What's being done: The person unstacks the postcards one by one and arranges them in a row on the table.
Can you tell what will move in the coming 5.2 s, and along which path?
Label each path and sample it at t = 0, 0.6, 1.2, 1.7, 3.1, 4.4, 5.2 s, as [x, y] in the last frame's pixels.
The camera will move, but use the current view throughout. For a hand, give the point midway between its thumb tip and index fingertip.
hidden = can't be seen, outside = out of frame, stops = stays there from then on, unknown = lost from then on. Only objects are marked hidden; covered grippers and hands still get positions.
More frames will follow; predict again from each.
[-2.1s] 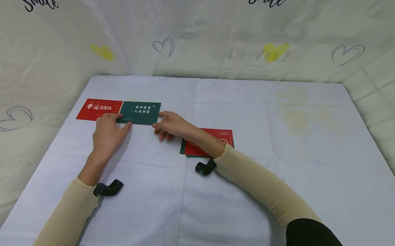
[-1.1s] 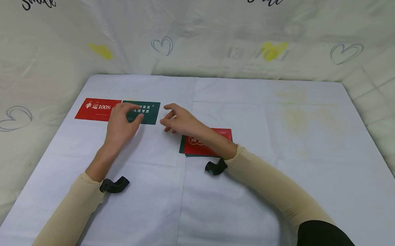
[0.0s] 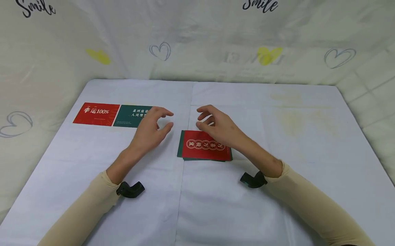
red postcard with characters in linked circles: [206, 145] [206, 145] [206, 145] [206, 145] [204, 146] [201, 126] [199, 118]
left hand: [177, 120] [189, 127] [196, 137] [200, 143] [203, 147] [197, 129] [190, 119]
right hand: [202, 118] [216, 126] [218, 141] [217, 151] [219, 148] [224, 121] [224, 115]

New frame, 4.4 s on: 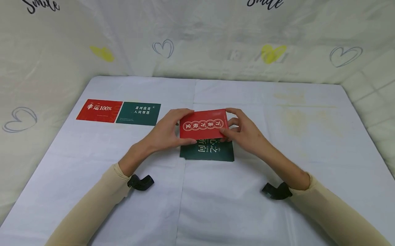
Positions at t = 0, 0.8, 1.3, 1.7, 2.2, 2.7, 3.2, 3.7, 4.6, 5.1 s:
red postcard with characters in linked circles: [203, 124] [201, 116] [198, 110] [198, 109] [195, 108] [188, 109] [184, 111] [181, 114] stops
left hand: [199, 127] [193, 117] [187, 114] [184, 115] [180, 116] [174, 116] [170, 118] [168, 120] stops
right hand: [227, 120] [227, 114] [225, 111] [224, 111] [221, 112] [213, 112] [209, 114] [205, 118] stops

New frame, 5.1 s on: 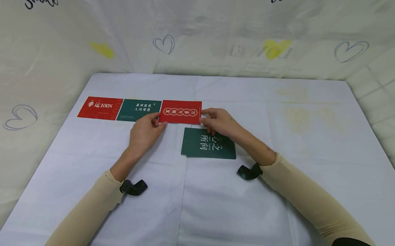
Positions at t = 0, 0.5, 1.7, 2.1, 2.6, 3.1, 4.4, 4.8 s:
green postcard with large text 心之所向: [209, 143] [209, 143] [209, 143] [211, 143] [211, 143] [211, 143] [212, 140] [212, 132]
left hand: [167, 118] [167, 118] [206, 135] [208, 142] [210, 144] [211, 145] [210, 143] [209, 135]
right hand: [205, 117] [205, 117] [217, 123] [220, 125] [222, 132] [220, 145] [223, 139] [227, 132]

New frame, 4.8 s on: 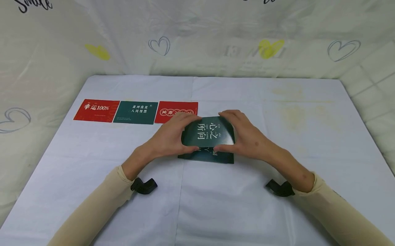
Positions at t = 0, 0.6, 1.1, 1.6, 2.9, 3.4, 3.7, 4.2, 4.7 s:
green postcard with large text 心之所向: [208, 132] [210, 120] [212, 115] [218, 110] [222, 111] stops
left hand: [205, 135] [206, 125] [208, 121] [204, 114] [208, 116] stops
right hand: [222, 131] [235, 117] [237, 114] [245, 111] [247, 114] [245, 115] stops

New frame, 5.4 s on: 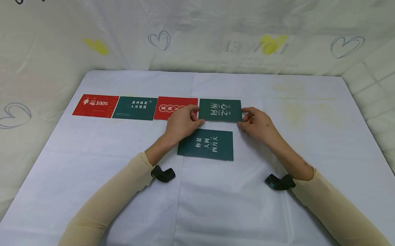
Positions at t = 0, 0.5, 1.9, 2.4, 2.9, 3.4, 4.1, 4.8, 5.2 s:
teal postcard with text 你是人间四月天: [206, 144] [206, 144] [206, 144] [206, 145] [207, 145] [209, 140] [217, 124] [226, 115] [234, 109]
left hand: [207, 115] [210, 112] [203, 137] [205, 143] [204, 144] [206, 140] [210, 127] [220, 119] [223, 115]
right hand: [246, 117] [247, 110] [227, 140] [223, 149] [223, 148] [228, 142] [243, 123] [255, 117] [264, 111]

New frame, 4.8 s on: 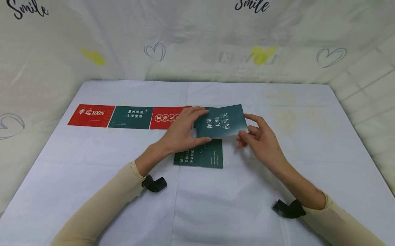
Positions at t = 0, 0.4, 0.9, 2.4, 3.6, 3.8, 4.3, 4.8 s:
teal postcard with text 你是人间四月天: [220, 122] [227, 116] [232, 114] [243, 111] [256, 115] [258, 115] stops
left hand: [214, 126] [217, 121] [215, 122] [225, 119] [241, 123] [243, 123] [246, 123] [247, 125]
right hand: [247, 123] [256, 117] [260, 115] [270, 116] [284, 120] [286, 120] stops

